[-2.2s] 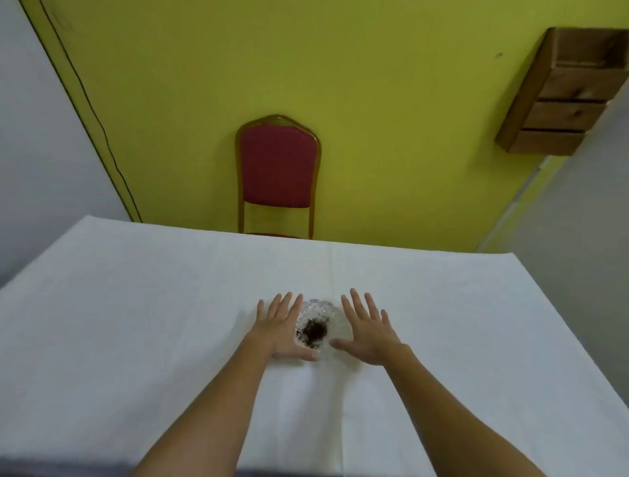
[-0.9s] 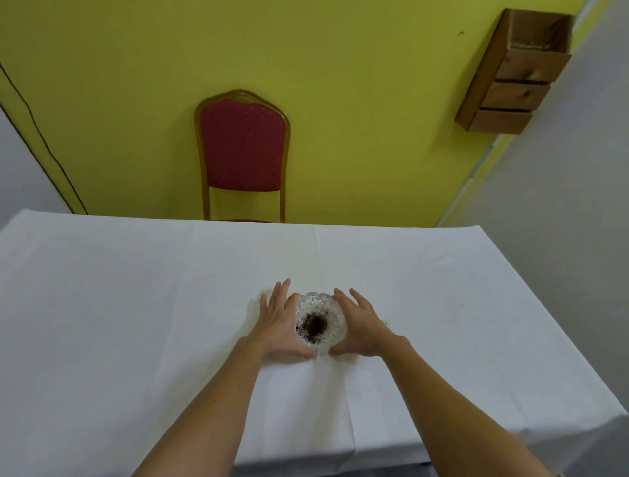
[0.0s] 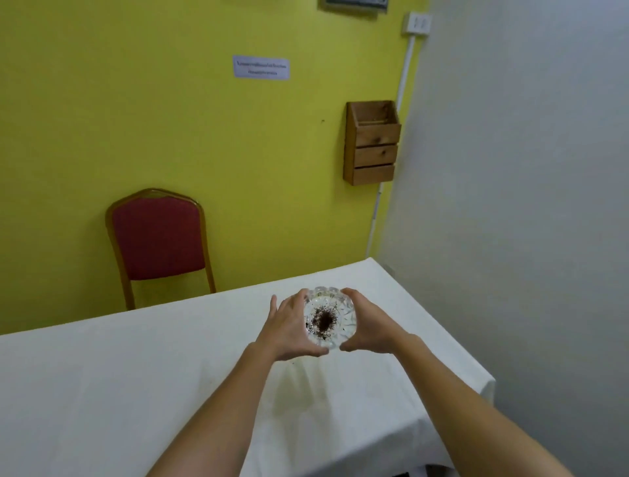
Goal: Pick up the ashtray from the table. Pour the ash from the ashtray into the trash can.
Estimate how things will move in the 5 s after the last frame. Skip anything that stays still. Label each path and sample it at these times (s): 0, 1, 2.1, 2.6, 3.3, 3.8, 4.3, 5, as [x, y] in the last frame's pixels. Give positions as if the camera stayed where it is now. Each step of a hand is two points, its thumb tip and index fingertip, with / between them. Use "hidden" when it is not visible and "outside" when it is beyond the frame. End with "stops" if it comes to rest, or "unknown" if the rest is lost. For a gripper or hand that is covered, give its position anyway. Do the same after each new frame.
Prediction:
round clear glass ashtray: [329, 318] [560, 358] [513, 354] [476, 373] [447, 385] [452, 378] [467, 398] [469, 396]
left hand: [329, 349]/[308, 288] [559, 386]/[529, 322] [525, 372]/[482, 339] [484, 390]/[450, 361] [445, 405]/[418, 390] [437, 398]/[413, 387] [434, 393]/[411, 382] [436, 389]/[413, 380]
right hand: [340, 347]/[342, 291] [563, 384]/[572, 329] [526, 361]/[512, 342] [478, 370]/[474, 363] [451, 380]/[445, 373] [458, 375]/[451, 367] [470, 393]/[463, 395] [474, 390]/[467, 392]

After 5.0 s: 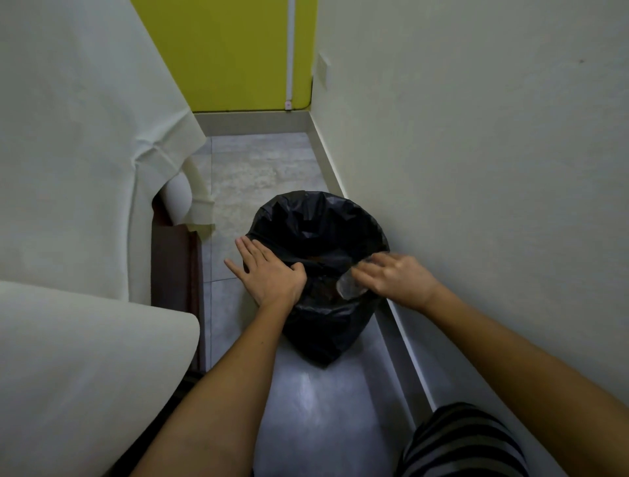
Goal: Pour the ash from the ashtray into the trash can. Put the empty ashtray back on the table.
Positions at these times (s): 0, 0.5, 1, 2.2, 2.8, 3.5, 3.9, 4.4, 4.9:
round clear glass ashtray: [356, 282] [356, 273] [362, 292] [350, 229] [386, 117] hidden hidden hidden hidden
left hand: [295, 262]/[250, 240] [299, 260]/[255, 239] [309, 257]/[266, 236] [353, 263]/[325, 205] [393, 176]/[329, 88] unknown
right hand: [370, 272]/[359, 274] [373, 265]/[361, 267] [376, 281]/[366, 281] [355, 241]/[359, 203] [403, 163]/[410, 68] unknown

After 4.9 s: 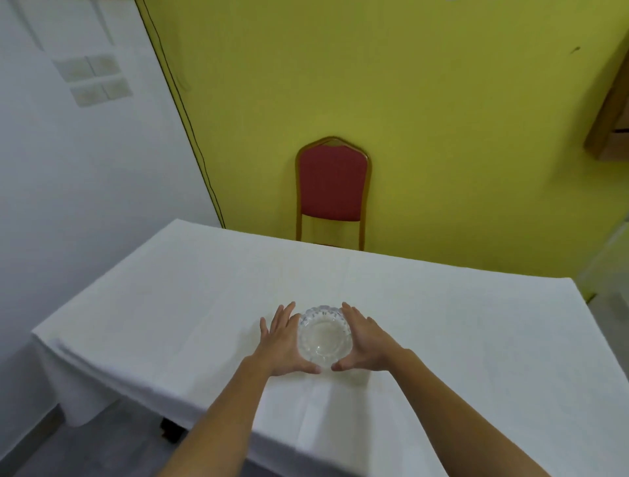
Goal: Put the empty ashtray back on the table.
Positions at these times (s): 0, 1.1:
round clear glass ashtray: [324, 335] [321, 313]
left hand: [323, 368]/[299, 311] [312, 335]/[308, 285]
right hand: [328, 367]/[343, 305] [318, 335]/[348, 291]

